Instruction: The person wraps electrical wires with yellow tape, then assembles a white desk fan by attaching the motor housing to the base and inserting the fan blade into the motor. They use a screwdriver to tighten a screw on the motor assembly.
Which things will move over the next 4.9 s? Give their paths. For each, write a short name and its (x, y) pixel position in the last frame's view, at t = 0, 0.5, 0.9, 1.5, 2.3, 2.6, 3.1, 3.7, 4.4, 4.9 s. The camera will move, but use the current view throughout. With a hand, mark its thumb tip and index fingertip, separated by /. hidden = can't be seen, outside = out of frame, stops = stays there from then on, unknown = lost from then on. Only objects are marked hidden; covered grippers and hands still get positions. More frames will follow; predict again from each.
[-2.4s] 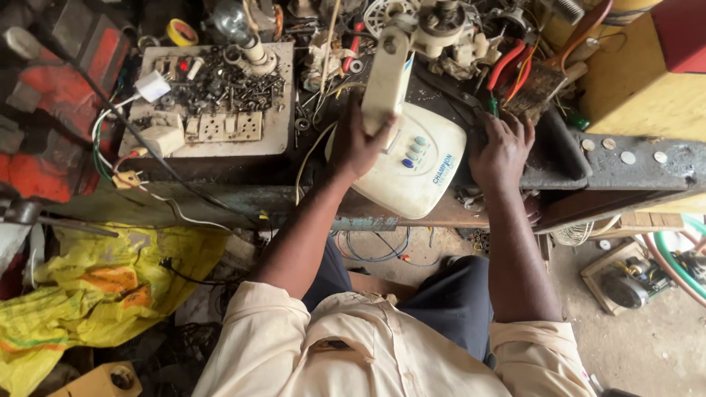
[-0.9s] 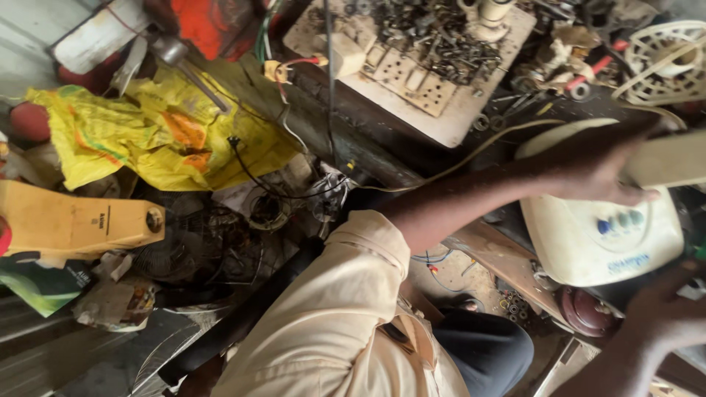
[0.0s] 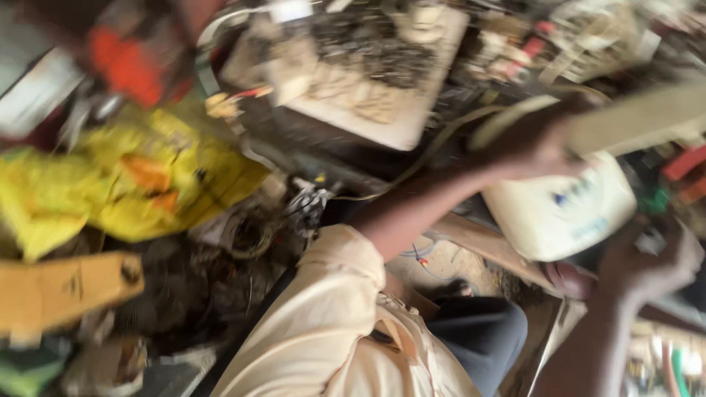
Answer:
white desk fan: (579, 154) (589, 144) (583, 143) (591, 149) (581, 137) (572, 140) (556, 137) (551, 134) (554, 133) (564, 136)
left hand: (587, 168)/(599, 115) (602, 153)/(603, 103) (589, 153)/(590, 105) (598, 161)/(601, 104) (584, 153)/(596, 108) (577, 156)/(588, 114) (567, 153)/(575, 101) (563, 148)/(566, 111) (565, 152)/(569, 94) (574, 152)/(577, 99)
right hand: (646, 230)/(654, 220) (672, 208)/(685, 203) (682, 216)/(695, 212) (638, 239)/(626, 234) (664, 225)/(679, 222) (662, 226)/(678, 222) (661, 226)/(670, 224) (661, 225)/(669, 226) (651, 221)/(657, 223) (636, 231)/(642, 225)

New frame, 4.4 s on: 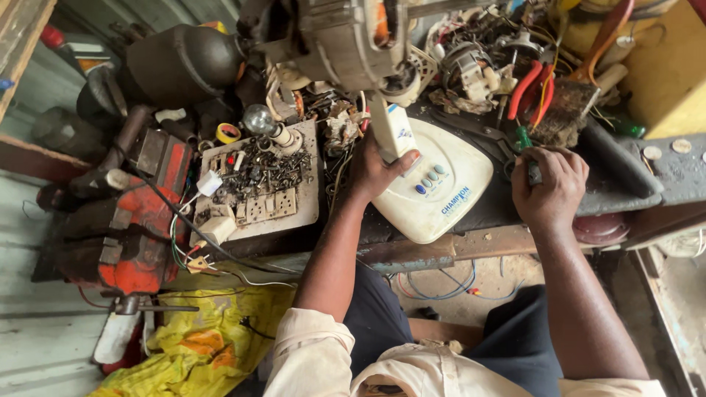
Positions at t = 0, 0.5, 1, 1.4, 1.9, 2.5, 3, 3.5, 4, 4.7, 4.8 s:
white desk fan: (402, 148) (409, 145) (418, 143) (417, 152) stops
left hand: (414, 156)/(391, 119) (421, 152)/(398, 118) (429, 149)/(400, 117) (396, 232)/(360, 199) (338, 319)/(329, 315) (336, 305)/(329, 294) (343, 312)/(339, 306) (341, 320)/(342, 320) (343, 315)/(344, 310) (332, 313)/(330, 305) (333, 315)/(330, 308)

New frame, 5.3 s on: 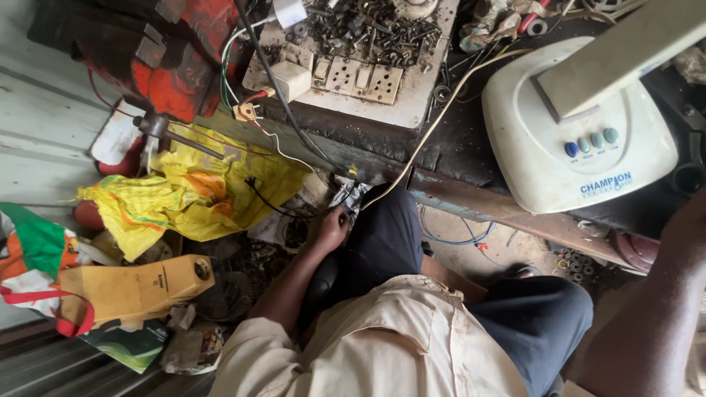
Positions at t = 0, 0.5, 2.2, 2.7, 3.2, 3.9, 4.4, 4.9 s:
small dark screw: (345, 219) hidden hidden hidden hidden (418, 37) (408, 63) (405, 102)
left hand: (350, 216)/(345, 209) (390, 190)/(386, 176) unknown
right hand: outside/(682, 175) (705, 179)/(690, 174) outside/(672, 167) outside/(672, 167) (702, 179)/(672, 168) (684, 176)/(667, 167) (671, 174)/(664, 165) (612, 213)/(632, 198)

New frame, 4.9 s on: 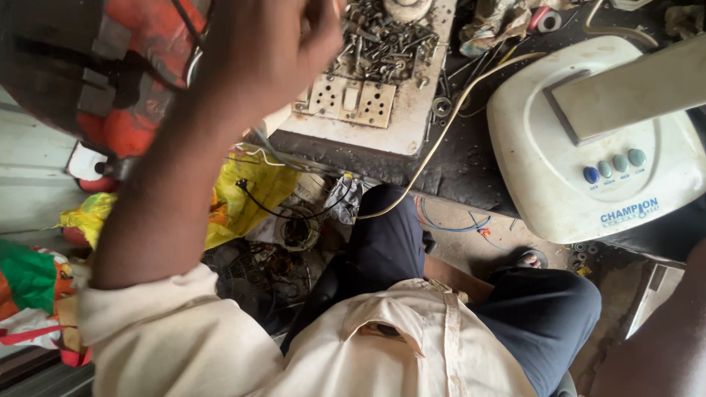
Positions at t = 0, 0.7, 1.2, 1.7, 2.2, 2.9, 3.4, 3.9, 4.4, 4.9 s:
small dark screw: (409, 116) (405, 194) hidden hidden hidden hidden hidden hidden hidden hidden
left hand: (333, 34)/(323, 47) (392, 189)/(398, 173) (393, 170)/(384, 148) (391, 176)/(394, 152) (392, 178)/(398, 156) stops
right hand: (636, 247)/(659, 232) (414, 217)/(414, 204) (348, 58)/(358, 69) (323, 30)/(323, 25) (311, 48)/(315, 54) (295, 62)/(292, 56) (299, 53)/(301, 58) (293, 53)/(299, 57) (305, 36)/(302, 33) (316, 50)/(298, 38)

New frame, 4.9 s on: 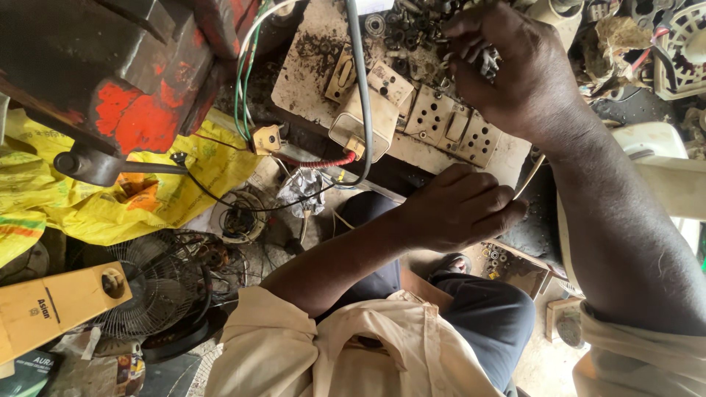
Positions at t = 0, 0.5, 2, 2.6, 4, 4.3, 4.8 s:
small dark screw: hidden hidden hidden (525, 223) (547, 277) (546, 276) (542, 270)
small metal nut: (451, 51) (452, 55) (528, 128) (566, 254) (548, 284) (539, 280) (546, 279)
left hand: (505, 220)/(523, 206) (505, 223)/(524, 205) (500, 213)/(524, 192) (516, 228)/(522, 210) (531, 280)/(564, 266) (532, 276)/(560, 262) (530, 272)/(552, 246)
right hand: (463, 57)/(457, 38) (476, 57)/(459, 49) (548, 137)/(550, 126) (572, 262)/(578, 253) (544, 291)/(552, 283) (538, 284)/(543, 275) (546, 287)/(548, 279)

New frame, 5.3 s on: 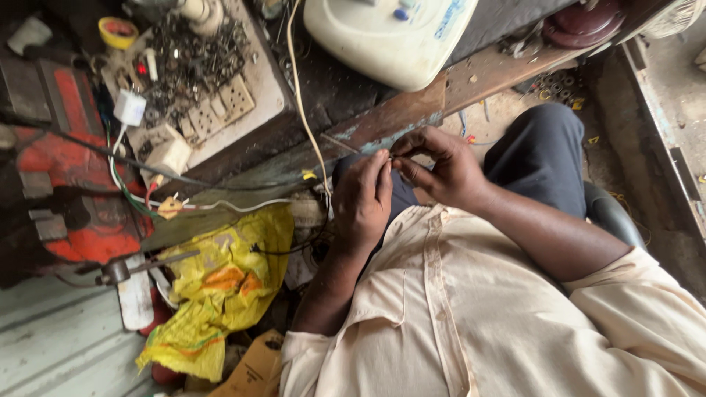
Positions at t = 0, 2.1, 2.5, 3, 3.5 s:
white desk fan: (388, 31) outside outside outside outside
right hand: (399, 162)/(398, 150) outside outside outside outside

